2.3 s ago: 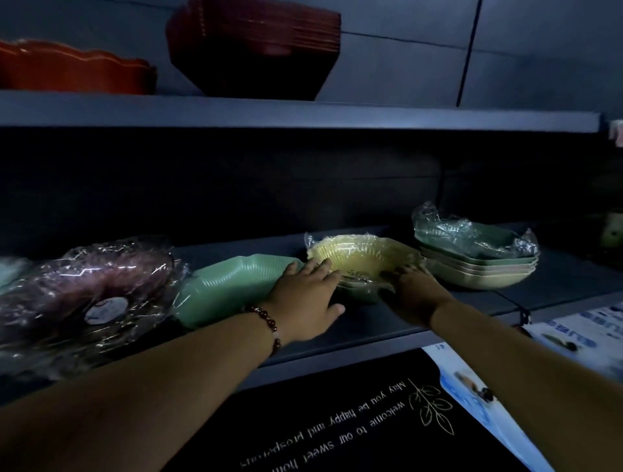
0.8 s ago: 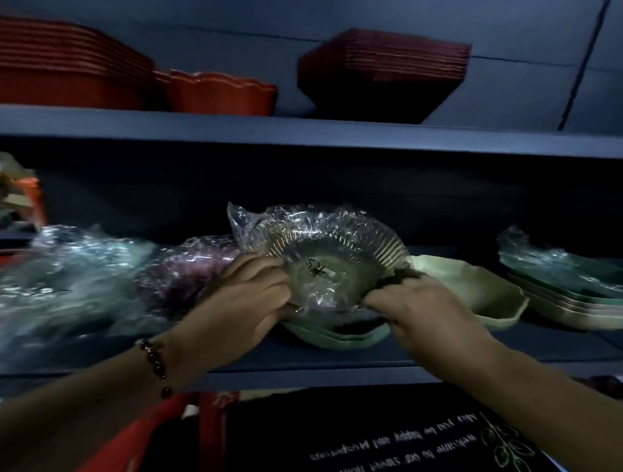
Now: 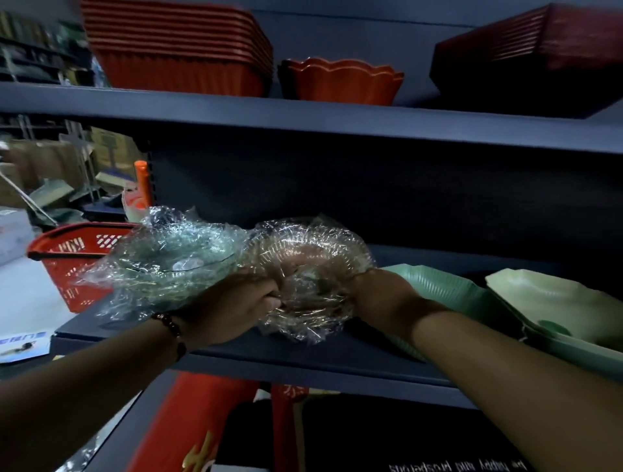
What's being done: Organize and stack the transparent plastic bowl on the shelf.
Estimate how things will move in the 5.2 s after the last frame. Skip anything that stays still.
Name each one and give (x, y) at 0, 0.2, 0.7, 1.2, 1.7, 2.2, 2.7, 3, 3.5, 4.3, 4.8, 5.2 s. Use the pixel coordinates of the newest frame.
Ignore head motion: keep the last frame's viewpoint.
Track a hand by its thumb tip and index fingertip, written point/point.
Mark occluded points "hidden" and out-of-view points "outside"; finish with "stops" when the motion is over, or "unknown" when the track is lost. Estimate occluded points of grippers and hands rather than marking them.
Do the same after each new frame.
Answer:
green clear bowl in plastic wrap: outside outside outside outside outside outside (543, 305) (436, 306) (322, 265) (183, 229) (192, 244) (192, 242)
left hand: (279, 298)/(270, 305) (289, 302)/(290, 282) (567, 355)/(535, 289) outside outside outside (547, 359)/(549, 354) (408, 358)/(400, 342) (244, 289)/(229, 273) (97, 245)/(85, 246) (149, 263)/(121, 258) (171, 275)/(156, 247)
right hand: (351, 287)/(338, 280) (350, 299)/(326, 272) outside/(619, 307) outside outside outside outside (587, 362)/outside (372, 321)/(418, 281) (186, 215)/(231, 193) (224, 239)/(232, 216) (210, 276)/(217, 260)

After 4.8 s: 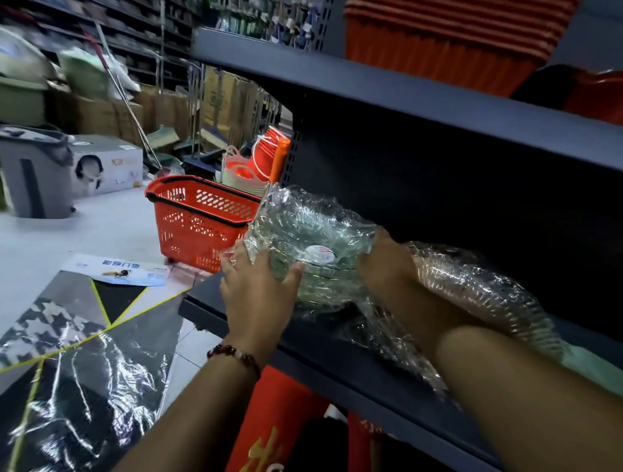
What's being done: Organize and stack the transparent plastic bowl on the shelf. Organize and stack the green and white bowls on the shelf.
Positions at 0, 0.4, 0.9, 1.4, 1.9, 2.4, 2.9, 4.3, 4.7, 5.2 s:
left hand: (299, 260)/(267, 243) (341, 291)/(325, 252) outside unknown
right hand: (371, 253)/(382, 228) (386, 308)/(384, 285) outside unknown

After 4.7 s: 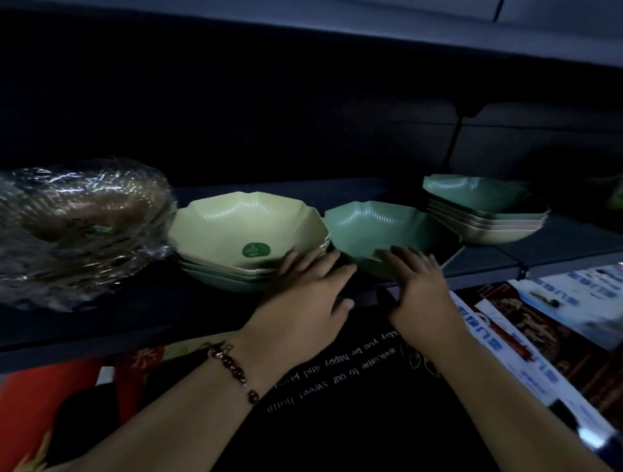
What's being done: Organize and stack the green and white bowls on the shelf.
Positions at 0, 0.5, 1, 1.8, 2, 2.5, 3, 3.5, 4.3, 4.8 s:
green octagonal bowl: (389, 238) (403, 245) (410, 258) (271, 212) (259, 213) (259, 227) (226, 230) stops
green octagonal bowl: (485, 197) (485, 197) (485, 197) (485, 197) (485, 197) (485, 197) (485, 197) (485, 195) (473, 201) (357, 198)
left hand: (354, 290)/(359, 248) (396, 297)/(398, 254) (416, 300)/(392, 285) (243, 264)/(231, 249) (216, 263)/(215, 246) (255, 269)/(258, 248) (458, 245)/(448, 201) (483, 234)/(475, 202) (420, 223)/(416, 184) (376, 232)/(360, 235)
right hand: (375, 294)/(380, 255) (441, 304)/(425, 279) (454, 302)/(458, 284) (308, 260)/(310, 237) (288, 261)/(288, 243) (286, 278)/(284, 246) (487, 267)/(492, 233) (490, 222)/(499, 202) (496, 215)/(497, 212) (395, 246)/(400, 235)

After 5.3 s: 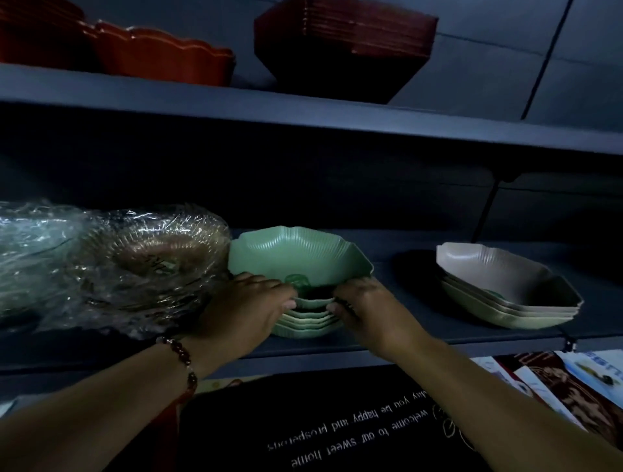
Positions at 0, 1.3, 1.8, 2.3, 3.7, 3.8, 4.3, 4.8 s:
white octagonal bowl: (508, 277) (513, 279) (499, 277) (495, 271) (299, 258) (296, 256) (284, 257) (284, 257)
white octagonal bowl: (508, 309) (508, 309) (508, 309) (508, 309) (508, 309) (508, 309) (508, 309) (505, 292)
left hand: (293, 301)/(287, 310) (516, 319)/(521, 278) (502, 306)/(493, 291) (494, 300)/(489, 285) (310, 308)/(311, 275) (341, 317)/(335, 272) (493, 359)/(479, 309) (475, 350)/(471, 308)
right hand: (328, 301)/(329, 299) (537, 322)/(540, 289) (543, 303)/(528, 296) (560, 302)/(543, 293) (350, 320)/(330, 291) (354, 326)/(340, 287) (528, 355)/(526, 314) (518, 324)/(510, 316)

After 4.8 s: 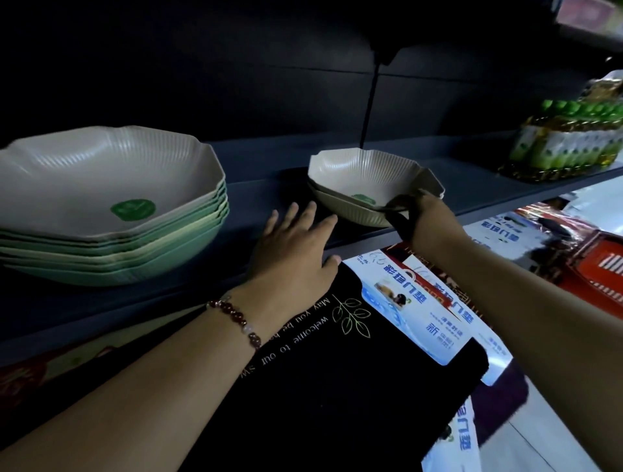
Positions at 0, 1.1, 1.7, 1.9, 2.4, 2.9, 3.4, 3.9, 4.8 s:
white octagonal bowl: (375, 180) (303, 167) (140, 177) (150, 179) (149, 175) (110, 177) stops
pale yellow-green octagonal bowl: (358, 214) (358, 214) (358, 214) (358, 214) (358, 214) (358, 214) (358, 214) (365, 200) (379, 197)
left hand: (340, 247)/(337, 202) (257, 225)/(241, 192) (17, 214)/(1, 197) (41, 225)/(28, 211) (93, 234)/(105, 204) (294, 259)/(294, 201) (353, 263)/(351, 215) (333, 253)/(336, 202) (378, 268)/(375, 245)
right hand: (387, 212)/(382, 206) (334, 235)/(345, 195) (130, 242)/(138, 163) (132, 242)/(148, 173) (171, 258)/(194, 191) (336, 265)/(353, 213) (375, 249)/(390, 206) (383, 231)/(389, 226) (456, 266)/(460, 235)

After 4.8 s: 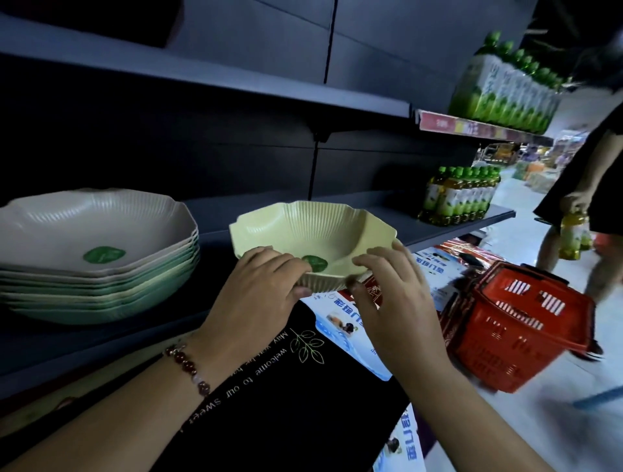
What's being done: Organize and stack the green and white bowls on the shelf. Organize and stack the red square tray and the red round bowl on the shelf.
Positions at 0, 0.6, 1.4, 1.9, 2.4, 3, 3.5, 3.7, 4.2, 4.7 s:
pale yellow-green octagonal bowl: (313, 243) (197, 208) (114, 224) (91, 227) stops
left hand: (311, 289)/(308, 274) (152, 267)/(152, 249) (45, 274)/(54, 239) outside unknown
right hand: (357, 284)/(357, 264) (256, 258)/(250, 251) (161, 272)/(145, 240) (100, 332)/(86, 253) unknown

